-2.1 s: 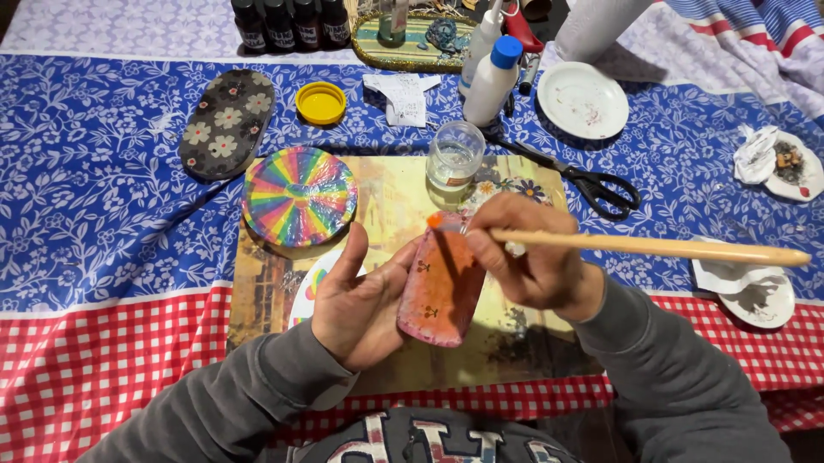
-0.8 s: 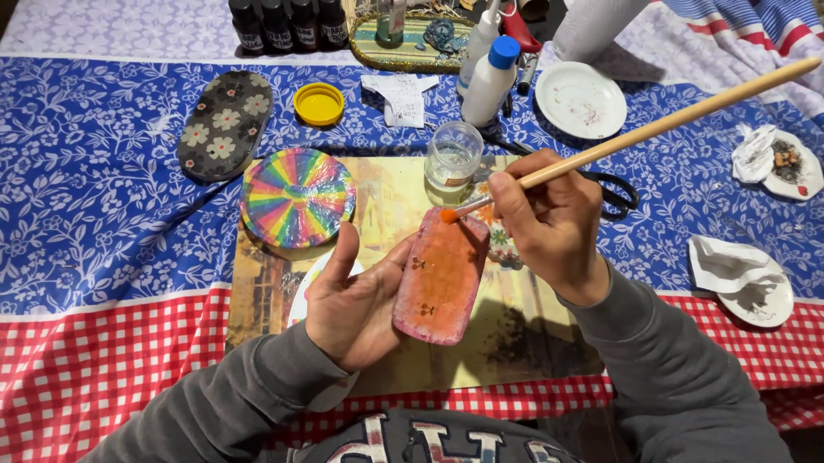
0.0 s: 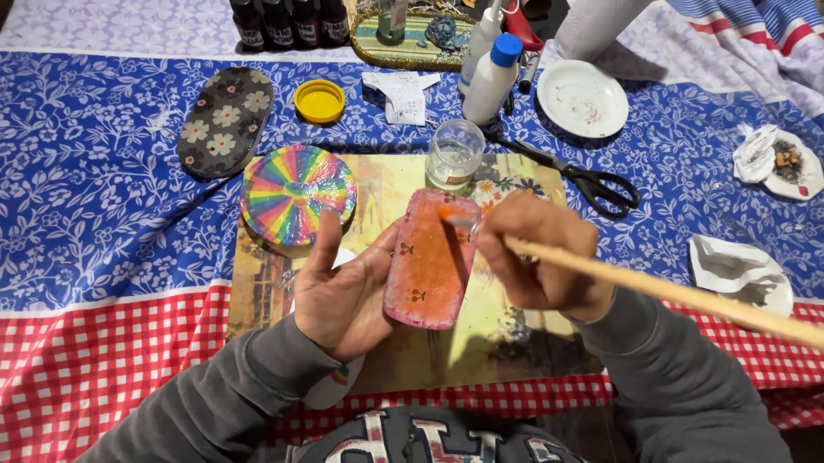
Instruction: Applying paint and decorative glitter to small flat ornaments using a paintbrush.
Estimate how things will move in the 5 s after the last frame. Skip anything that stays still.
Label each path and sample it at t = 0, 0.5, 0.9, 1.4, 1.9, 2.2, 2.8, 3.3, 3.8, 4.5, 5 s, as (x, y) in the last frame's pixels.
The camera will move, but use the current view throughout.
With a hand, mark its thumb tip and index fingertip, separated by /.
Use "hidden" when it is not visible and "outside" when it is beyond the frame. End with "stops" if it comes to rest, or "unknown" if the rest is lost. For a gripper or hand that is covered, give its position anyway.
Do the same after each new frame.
long wooden paintbrush: (637, 280) (642, 299) (650, 230) (652, 177) (642, 216) (648, 211) (628, 114) (642, 139) (637, 146) (585, 209) (593, 223)
left hand: (321, 210)/(439, 211) (320, 209)/(435, 205) (315, 213)/(434, 207) (325, 212)/(437, 214) (305, 206)/(434, 211) (304, 204)/(434, 209) (310, 213)/(431, 214) (312, 215)/(435, 213) (319, 213)/(439, 216) (330, 209)/(447, 215) (332, 207)/(448, 212)
right hand: (491, 231)/(499, 215) (493, 222)/(501, 225) (519, 198)/(527, 198) (526, 186)/(528, 192) (525, 207)/(519, 203) (550, 203)/(544, 202) (538, 159)/(530, 174) (532, 170)/(534, 183) (520, 182)/(519, 194) (457, 269)/(462, 268) (448, 272)/(452, 270)

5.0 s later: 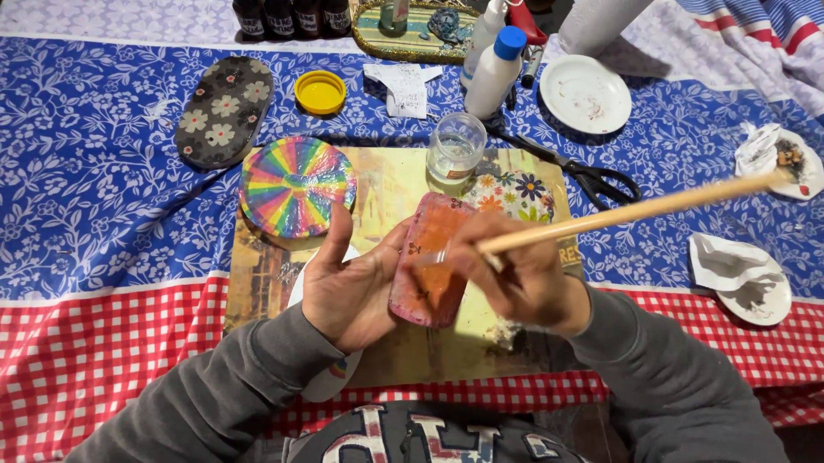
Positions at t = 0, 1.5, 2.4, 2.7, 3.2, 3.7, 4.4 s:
orange and pink rectangular ornament: (434, 260) (418, 243) (419, 240) (418, 241) (420, 237) (414, 231) (425, 240)
long wooden paintbrush: (596, 221) (569, 107) (547, 125) (545, 122) (555, 164) (584, 228) (582, 205)
left hand: (335, 203)/(451, 209) (316, 196)/(420, 203) (314, 193)/(420, 200) (313, 194)/(419, 199) (308, 191)/(422, 194) (297, 193)/(417, 190) (309, 195)/(431, 195)
right hand: (450, 269)/(454, 268) (529, 104)/(523, 111) (528, 115)/(528, 122) (527, 115)/(526, 122) (478, 197)/(485, 212) (467, 252)/(472, 254) (465, 232)/(468, 239)

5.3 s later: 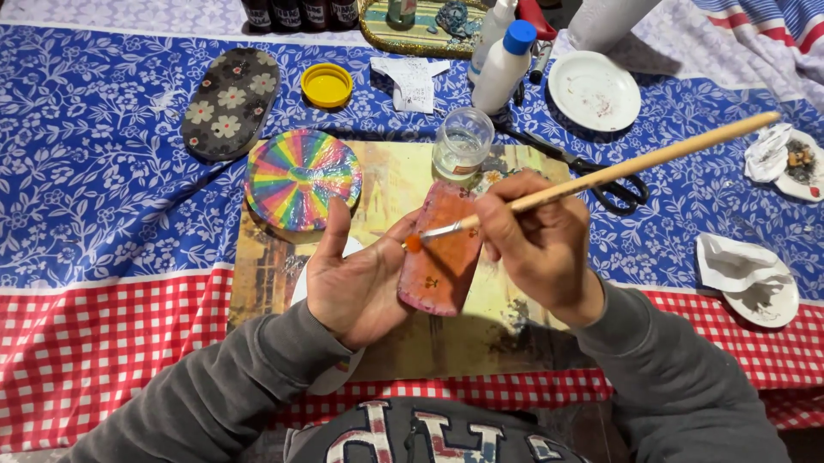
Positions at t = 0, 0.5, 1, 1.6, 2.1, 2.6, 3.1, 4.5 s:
orange and pink rectangular ornament: (442, 248) (443, 247) (433, 237) (426, 229) (424, 226) (426, 228) stops
long wooden paintbrush: (592, 179) (593, 242) (592, 270) (605, 285) (629, 252) (637, 259) (626, 182) (641, 192)
left hand: (333, 197)/(455, 203) (331, 188)/(453, 199) (314, 190)/(443, 195) (301, 181)/(431, 182) (294, 179)/(429, 181) (294, 180)/(429, 182) (291, 180)/(435, 180) (298, 186)/(433, 186)
right hand: (482, 208)/(480, 218) (464, 275)/(471, 274) (458, 281)/(471, 281) (468, 276)/(472, 275) (498, 268)/(500, 273) (515, 267)/(514, 272) (506, 234)/(503, 243) (540, 170)/(542, 181)

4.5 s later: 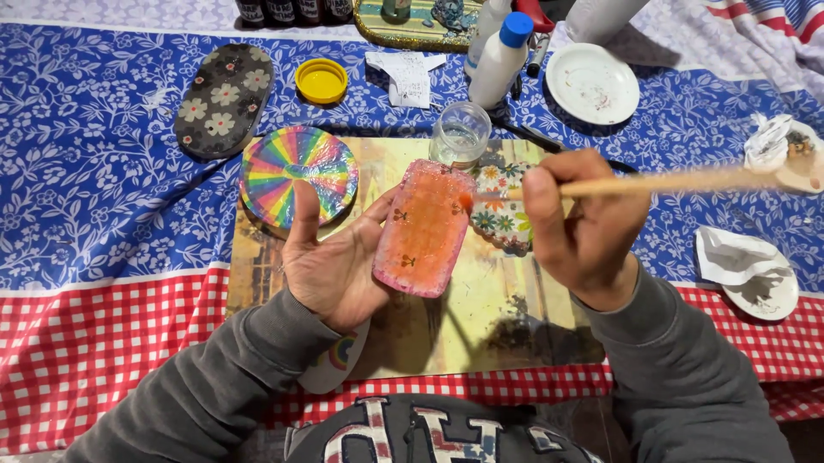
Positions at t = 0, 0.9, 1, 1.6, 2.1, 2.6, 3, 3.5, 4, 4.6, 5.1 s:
orange and pink rectangular ornament: (425, 229) (429, 234) (430, 235) (440, 249) (439, 245) (429, 235) (420, 226) (402, 209) (402, 208) (411, 212) (421, 224)
long wooden paintbrush: (637, 184) (599, 183) (621, 209) (631, 166) (645, 140) (641, 134) (648, 155) (631, 310) (627, 332) (625, 237) (612, 228)
left hand: (292, 181)/(429, 181) (303, 188)/(435, 184) (306, 189)/(436, 186) (318, 195)/(444, 195) (316, 196)/(446, 198) (292, 185)/(434, 185) (280, 181)/(422, 176) (259, 173)/(407, 159) (256, 172)/(407, 157) (269, 176)/(412, 161) (288, 182)/(422, 170)
right hand: (536, 163)/(538, 174) (482, 224)/(480, 230) (494, 188)/(494, 194) (511, 166)/(511, 170) (531, 138)/(531, 150) (539, 142)/(541, 159) (562, 143)/(561, 164) (508, 255)/(507, 245) (510, 262)/(510, 252) (510, 246)/(507, 253) (495, 209)/(490, 212)

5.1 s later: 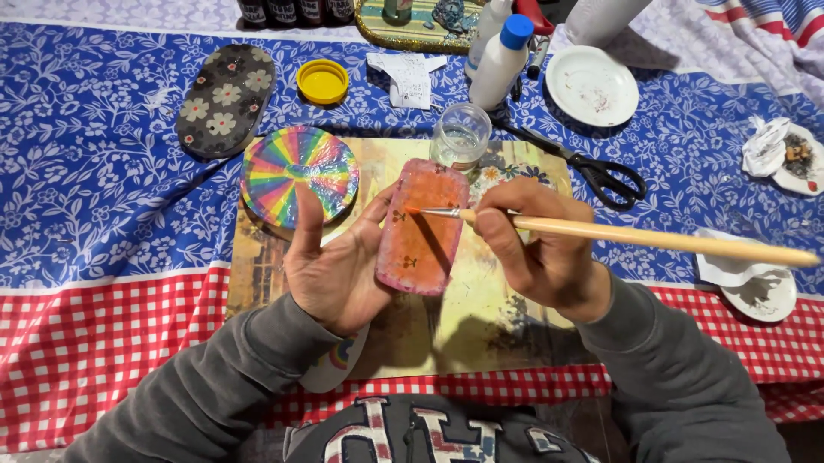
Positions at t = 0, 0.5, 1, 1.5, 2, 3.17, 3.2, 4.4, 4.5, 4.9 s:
orange and pink rectangular ornament: (422, 228) (416, 224) (413, 218) (412, 218) (407, 215) (436, 241) (437, 243) (444, 258) (444, 259) (427, 237)
long wooden paintbrush: (612, 233) (599, 244) (613, 221) (629, 213) (626, 292) (611, 198) (622, 181) (629, 195) (632, 186) (645, 160)
left hand: (291, 186)/(423, 174) (291, 182)/(421, 174) (284, 179)/(416, 170) (272, 171)/(412, 166) (276, 180)/(407, 167) (315, 199)/(439, 188) (318, 200)/(441, 189) (327, 209)/(446, 205) (326, 207)/(447, 203) (290, 194)/(430, 185)
right hand: (496, 214)/(491, 216) (478, 248)/(478, 259) (488, 251)/(490, 258) (516, 250)/(517, 263) (503, 256)/(512, 263) (492, 235)/(490, 244) (496, 227)/(492, 235) (516, 187)/(515, 193) (522, 174)/(520, 183) (550, 147)/(547, 170)

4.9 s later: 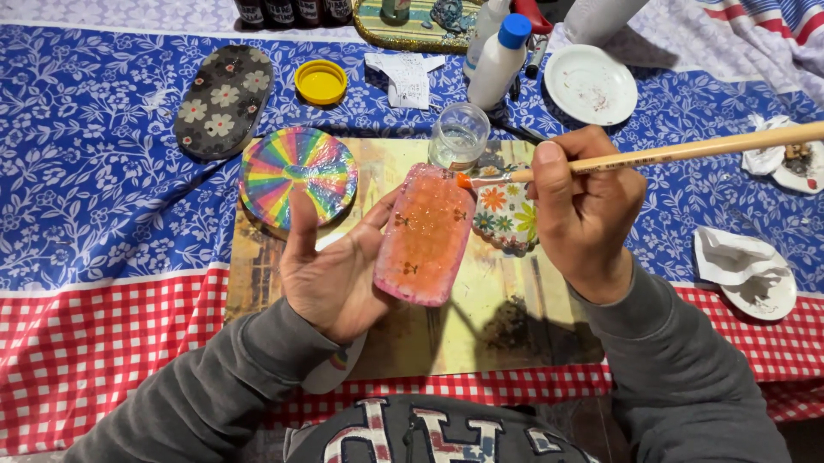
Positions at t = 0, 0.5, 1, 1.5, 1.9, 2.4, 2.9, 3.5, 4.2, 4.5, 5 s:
long wooden paintbrush: (644, 157) (640, 205) (641, 217) (639, 109) (652, 99) (648, 125) (641, 128) (626, 151) (630, 178) (614, 210) (625, 226)
left hand: (287, 193)/(428, 184) (287, 191)/(428, 183) (272, 189)/(424, 180) (282, 205)/(434, 193) (276, 207)/(433, 192) (283, 203)/(435, 185) (292, 200)/(435, 191) (294, 196)/(433, 189) (300, 195)/(436, 190) (295, 191)/(435, 185) (286, 187)/(426, 179)
right hand: (548, 144)/(546, 167) (545, 166)/(544, 167) (555, 184)/(544, 185) (590, 117)/(566, 146) (601, 104)/(581, 140) (591, 126)/(577, 159) (585, 122)/(571, 159) (518, 170)/(515, 187) (512, 171)/(510, 179) (481, 240)/(478, 249) (484, 252)/(499, 252)

